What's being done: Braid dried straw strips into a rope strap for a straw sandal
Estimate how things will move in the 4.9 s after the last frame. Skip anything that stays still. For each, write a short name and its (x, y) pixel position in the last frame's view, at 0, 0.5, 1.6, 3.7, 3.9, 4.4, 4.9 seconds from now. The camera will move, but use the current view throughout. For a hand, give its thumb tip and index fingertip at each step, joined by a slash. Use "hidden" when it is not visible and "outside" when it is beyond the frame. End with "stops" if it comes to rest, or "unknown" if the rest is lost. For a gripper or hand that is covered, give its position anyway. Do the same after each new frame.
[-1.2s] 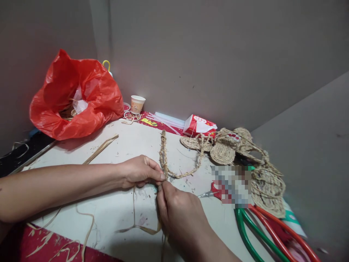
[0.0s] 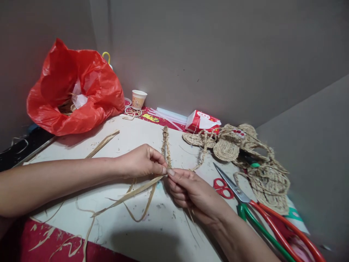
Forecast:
left hand: (168, 172)/(166, 174) (169, 180)/(170, 185) (165, 179)/(165, 181) (177, 168)/(164, 175) (181, 169)/(165, 179) (169, 179)/(163, 186) (166, 191)/(167, 197)
right hand: (168, 169)/(177, 187) (165, 171)/(170, 184) (164, 174)/(169, 187) unknown

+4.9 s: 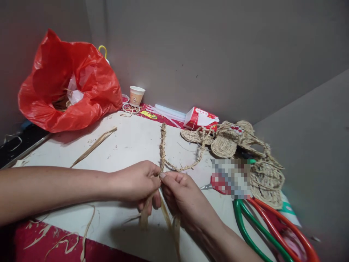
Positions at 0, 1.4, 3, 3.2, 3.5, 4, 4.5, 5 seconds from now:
left hand: (163, 187)/(163, 193) (159, 173)/(158, 186) (170, 165)/(165, 173) (170, 167)/(166, 175) (170, 167)/(165, 175) (172, 178)/(167, 185) (169, 179)/(159, 184) (162, 169)/(155, 178)
right hand: (159, 171)/(170, 193) (158, 178)/(161, 191) unknown

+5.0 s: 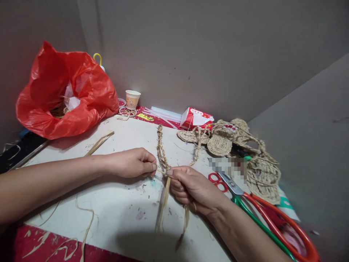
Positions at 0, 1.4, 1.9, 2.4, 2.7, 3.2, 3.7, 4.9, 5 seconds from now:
braided straw rope: (162, 158) (171, 158) (167, 156) (163, 156) (162, 156) (162, 156) (161, 156) (164, 157) (164, 158)
dried straw strip: hidden hidden (100, 195) (130, 199) (128, 211) (125, 195) (125, 201) (126, 238) (125, 239)
right hand: (166, 175)/(180, 185) (171, 172)/(186, 183) (167, 174)/(181, 186) (167, 171)/(181, 186) (167, 172)/(182, 186) (167, 171)/(181, 186) (166, 173)/(180, 187) (159, 172)/(163, 188) (160, 172)/(163, 189)

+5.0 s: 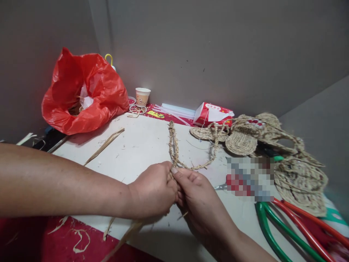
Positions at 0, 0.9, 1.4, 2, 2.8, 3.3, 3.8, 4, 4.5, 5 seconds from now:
braided straw rope: (174, 154) (168, 156) (168, 155) (168, 157) (169, 157) (168, 153) stops
left hand: (176, 186)/(176, 184) (164, 177)/(166, 186) (172, 174)/(163, 180) (168, 177)/(166, 185) (170, 181)/(168, 188) (174, 177)/(169, 184) (166, 180)/(159, 187) (161, 176)/(153, 187) (149, 225)/(146, 232) (167, 181)/(168, 189)
right hand: (170, 168)/(173, 185) (166, 172)/(169, 187) (169, 175)/(171, 188) (170, 181)/(169, 191) (156, 208)/(163, 219) (171, 166)/(172, 183) (167, 172)/(181, 191) (165, 171)/(175, 193) (165, 171)/(171, 188) (165, 172)/(170, 188)

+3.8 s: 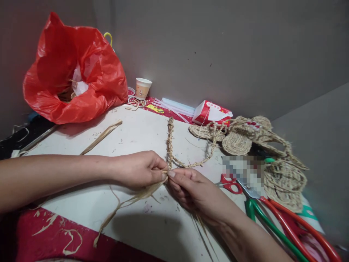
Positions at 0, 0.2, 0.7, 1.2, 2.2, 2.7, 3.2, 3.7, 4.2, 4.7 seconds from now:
left hand: (166, 178)/(159, 186) (162, 175)/(154, 186) (147, 225)/(144, 232) (168, 180)/(169, 188) (168, 179)/(160, 186) (171, 179)/(166, 190) (172, 179)/(167, 187) (173, 184)/(169, 193) (160, 182)/(155, 193) (146, 240)/(140, 243)
right hand: (168, 170)/(181, 190) (166, 169)/(176, 191) (167, 170)/(171, 187) (167, 171)/(171, 187) (170, 184)/(177, 202) (167, 195)/(162, 198) (196, 187)/(196, 210) (167, 175)/(175, 196) (166, 173)/(174, 194) (164, 173)/(167, 189)

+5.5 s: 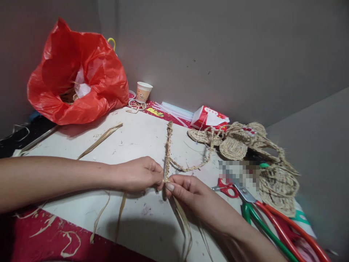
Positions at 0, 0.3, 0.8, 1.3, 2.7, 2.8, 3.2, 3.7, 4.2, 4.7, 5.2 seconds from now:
left hand: (164, 183)/(161, 192) (167, 183)/(160, 190) (170, 184)/(164, 195) (173, 184)/(167, 193) unknown
right hand: (165, 183)/(168, 197) (166, 186)/(171, 201) (158, 199)/(163, 212) (183, 175)/(184, 190) (163, 181)/(164, 198) (164, 180)/(166, 197) (165, 180)/(167, 199) (164, 188)/(160, 201) (162, 199)/(171, 219) unknown

